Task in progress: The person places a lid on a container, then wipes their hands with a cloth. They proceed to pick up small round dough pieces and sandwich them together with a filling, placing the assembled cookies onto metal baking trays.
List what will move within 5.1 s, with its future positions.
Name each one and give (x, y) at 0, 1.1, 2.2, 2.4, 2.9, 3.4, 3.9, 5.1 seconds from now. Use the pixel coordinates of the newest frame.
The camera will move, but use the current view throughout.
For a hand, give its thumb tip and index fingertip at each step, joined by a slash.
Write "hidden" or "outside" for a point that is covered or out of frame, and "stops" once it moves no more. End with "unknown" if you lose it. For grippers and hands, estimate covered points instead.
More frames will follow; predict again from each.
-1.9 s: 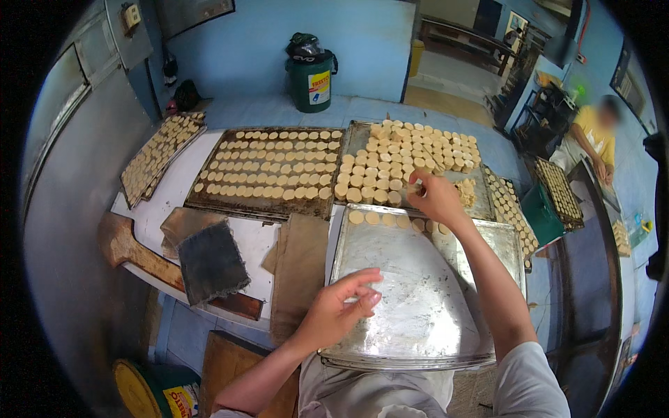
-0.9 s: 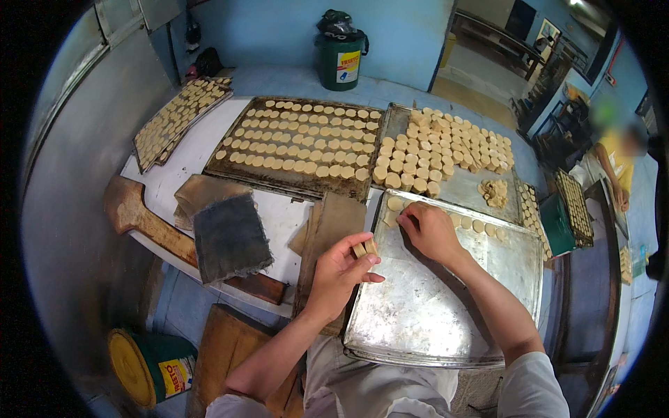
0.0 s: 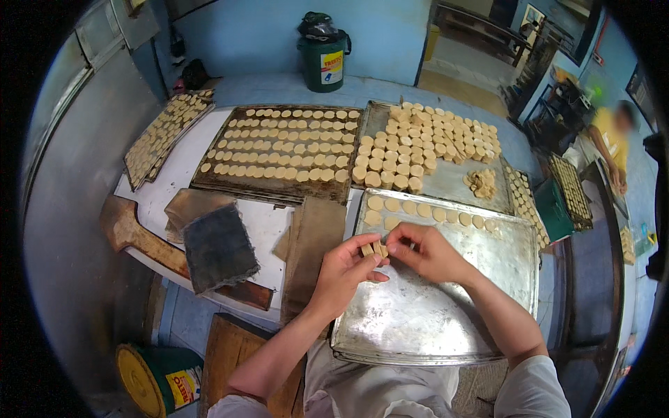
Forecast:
stack of round dough slices: (374, 251) (360, 257) (354, 260) (345, 250) (374, 243) (418, 244) (420, 259) (448, 247)
left hand: (378, 256)/(380, 237) (367, 265)/(370, 243) (364, 262)/(362, 260) (351, 255)/(349, 254) (383, 247)/(385, 246) (413, 247)/(416, 248) (432, 249)/(437, 242) (452, 256)/(452, 242)
right hand: (394, 245)/(395, 246) (383, 225)/(384, 218) (369, 255)/(375, 253) (370, 231)/(375, 228) (427, 228)/(429, 228) (437, 235)/(437, 234) (457, 235)/(462, 237) (471, 241)/(475, 242)

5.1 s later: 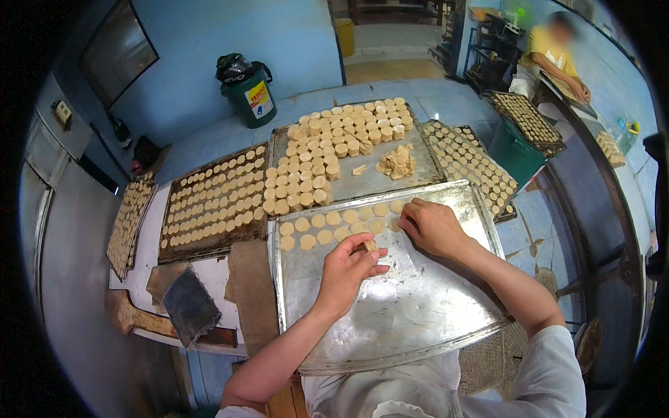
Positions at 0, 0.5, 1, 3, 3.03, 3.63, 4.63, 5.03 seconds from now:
stack of round dough slices: (370, 246) (385, 241) (409, 240) hidden hidden hidden hidden hidden
left hand: (375, 253)/(375, 238) (387, 244)/(382, 231) (412, 245)/(412, 238) (454, 235)/(457, 231) (457, 239)/(460, 234) (365, 213)/(360, 212) (324, 290)/(315, 284) (263, 293)/(262, 295)
right hand: (395, 230)/(405, 228) (424, 217)/(430, 216) (434, 217)/(442, 219) (472, 191)/(474, 192) (473, 189)/(475, 189) (458, 180)/(465, 183) (352, 239)/(352, 239) (357, 176)/(362, 172)

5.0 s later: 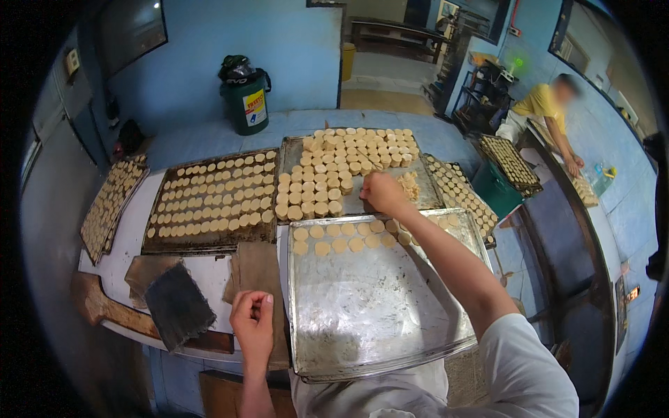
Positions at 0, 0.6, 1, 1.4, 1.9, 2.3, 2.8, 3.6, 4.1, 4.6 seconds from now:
small dough scrap: (365, 192) (418, 176) hidden hidden hidden hidden hidden hidden hidden hidden
left hand: (269, 297)/(267, 299) (270, 298)/(269, 301) (262, 300)/(260, 303) (264, 296)/(262, 302) (265, 300)/(263, 304) (268, 301)/(267, 302) (339, 221)/(337, 206) (339, 205)/(345, 190) (424, 267)/(422, 246) (418, 272)/(417, 256)
right hand: (362, 195)/(367, 192) (415, 173)/(418, 172) (398, 181)/(402, 170) (407, 171)/(408, 168) (409, 185)/(408, 182) (409, 195)/(409, 188) (405, 189)/(404, 187) (464, 282)/(460, 259) (439, 261)/(435, 261) (434, 264)/(432, 264)

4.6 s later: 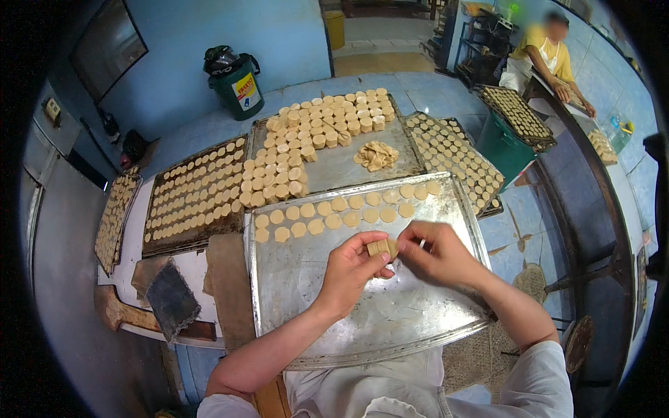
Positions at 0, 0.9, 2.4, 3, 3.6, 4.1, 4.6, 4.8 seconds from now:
stack of round dough slices: (382, 249) (407, 238) (335, 281) (266, 289) (273, 278) (291, 277) (290, 277) (296, 273)
left hand: (386, 255)/(387, 235) (414, 244)/(414, 225) (339, 292)/(340, 267) (268, 298)/(267, 277) (276, 287)/(277, 267) (290, 285)/(294, 264) (288, 282)/(292, 274) (296, 281)/(295, 282)
right hand: (405, 245)/(405, 243) (429, 231)/(434, 232) (352, 266)/(360, 264) (277, 254)/(287, 249) (278, 281)/(284, 276) (296, 276)/(302, 275) (319, 246)/(323, 250) (302, 279)/(311, 278)

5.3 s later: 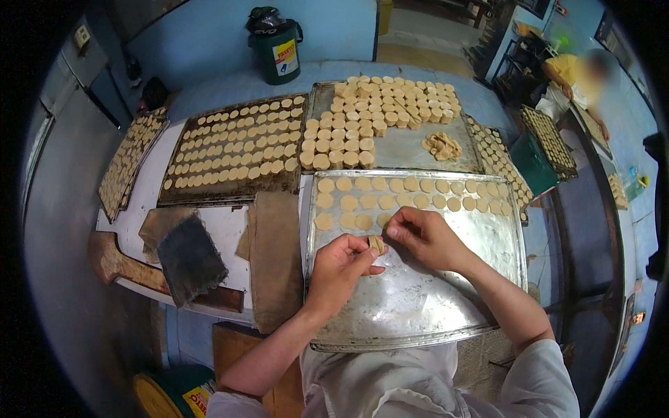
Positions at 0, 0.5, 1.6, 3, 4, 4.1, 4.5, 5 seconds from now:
stack of round dough slices: (376, 245) (392, 243) (420, 244) hidden hidden hidden hidden hidden
left hand: (374, 251)/(373, 253) (389, 248)/(390, 252) (418, 246)/(422, 251) (273, 237)/(276, 235) (271, 238)/(274, 237) (273, 237)/(276, 237) (273, 238)/(277, 236) (281, 242)/(283, 238)
right hand: (386, 236)/(391, 236) (400, 242)/(404, 240) (448, 223)/(453, 223) (451, 131)/(449, 127) (427, 145)/(427, 141) (428, 148)/(427, 138) (429, 145)/(428, 135) (444, 158)/(437, 139)

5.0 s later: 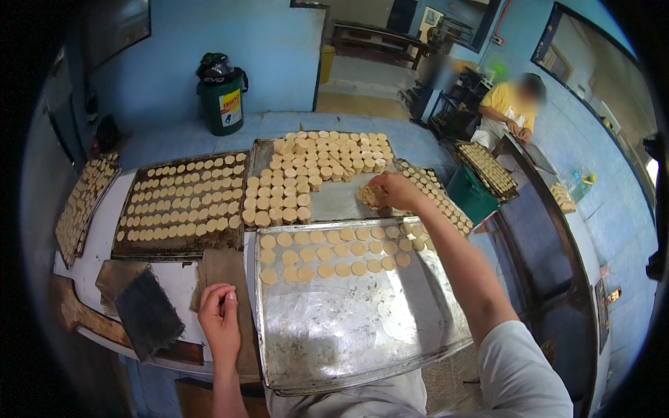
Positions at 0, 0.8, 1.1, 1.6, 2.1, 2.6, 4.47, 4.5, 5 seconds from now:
stack of round dough slices: hidden hidden hidden hidden hidden hidden (391, 288) (391, 287) (406, 282)
left hand: (232, 295)/(233, 291) (232, 292)/(235, 290) (235, 293)/(236, 290) (233, 293)/(235, 291) (236, 293)/(237, 291) (234, 293)/(236, 291) (398, 293)/(394, 279) (398, 293)/(394, 279) (412, 289)/(407, 274)
right hand: (380, 205)/(372, 187) (361, 198)/(367, 189) (364, 197)/(368, 189) (366, 195)/(368, 189) (357, 172)/(365, 173) (371, 167)/(371, 163) (414, 270)/(418, 270) (417, 263)/(422, 262) (420, 279)/(421, 279)

